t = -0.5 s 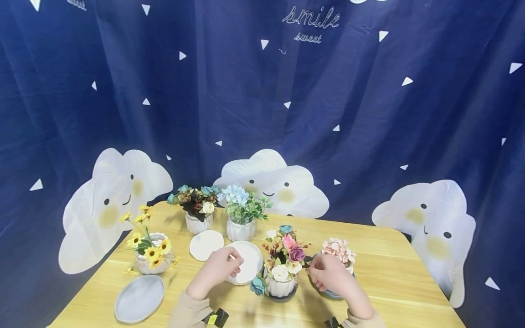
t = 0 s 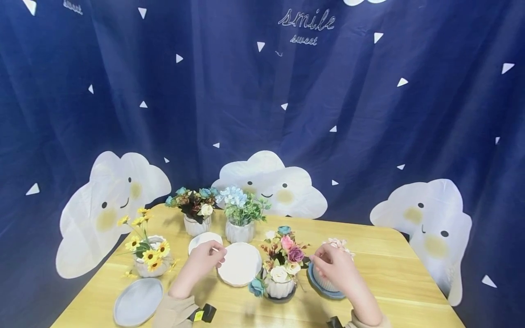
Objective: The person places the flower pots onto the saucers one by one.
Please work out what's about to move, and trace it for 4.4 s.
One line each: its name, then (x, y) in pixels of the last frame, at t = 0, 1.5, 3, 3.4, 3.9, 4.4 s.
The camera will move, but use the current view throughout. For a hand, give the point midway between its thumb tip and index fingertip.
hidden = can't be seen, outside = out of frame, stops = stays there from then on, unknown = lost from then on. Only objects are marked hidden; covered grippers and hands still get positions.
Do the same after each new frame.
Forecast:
left hand: (222, 254) (196, 244) (125, 243) (98, 256) (96, 259) (102, 263)
right hand: (310, 260) (204, 284) (174, 293) (166, 299) (162, 303) (160, 301)

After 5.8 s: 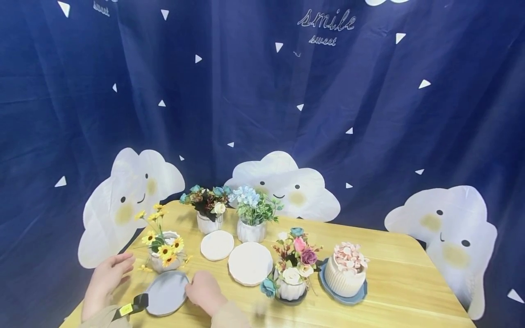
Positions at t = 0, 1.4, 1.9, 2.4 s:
gray-blue saucer: (167, 292) (187, 288) stops
left hand: (128, 257) (153, 253) unknown
right hand: (187, 293) (207, 292) stops

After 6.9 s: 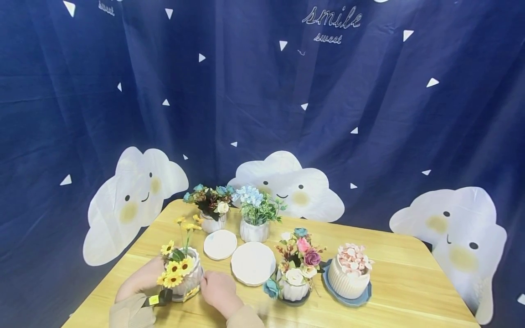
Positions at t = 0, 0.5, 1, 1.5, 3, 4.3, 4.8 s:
right hand: (200, 284) (199, 284) (199, 285) (199, 286) (206, 285) (228, 253) (214, 260)

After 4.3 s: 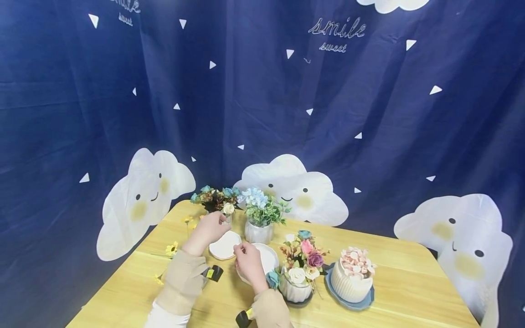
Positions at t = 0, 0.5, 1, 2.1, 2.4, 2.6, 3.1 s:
left hand: (224, 224) (212, 212) (206, 206) (218, 219) stops
right hand: (232, 252) (219, 259) (214, 264) (219, 263) (219, 262) stops

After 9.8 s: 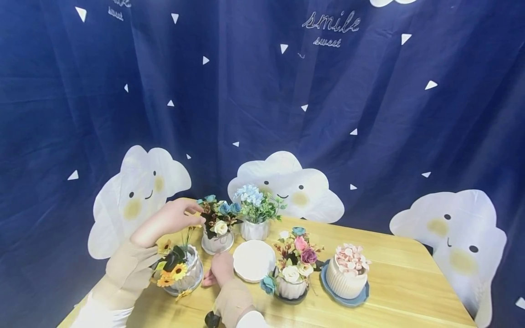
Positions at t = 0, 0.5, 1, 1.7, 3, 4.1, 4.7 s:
left hand: (201, 217) (191, 207) (190, 208) (223, 221) (238, 253) (232, 260) (232, 257)

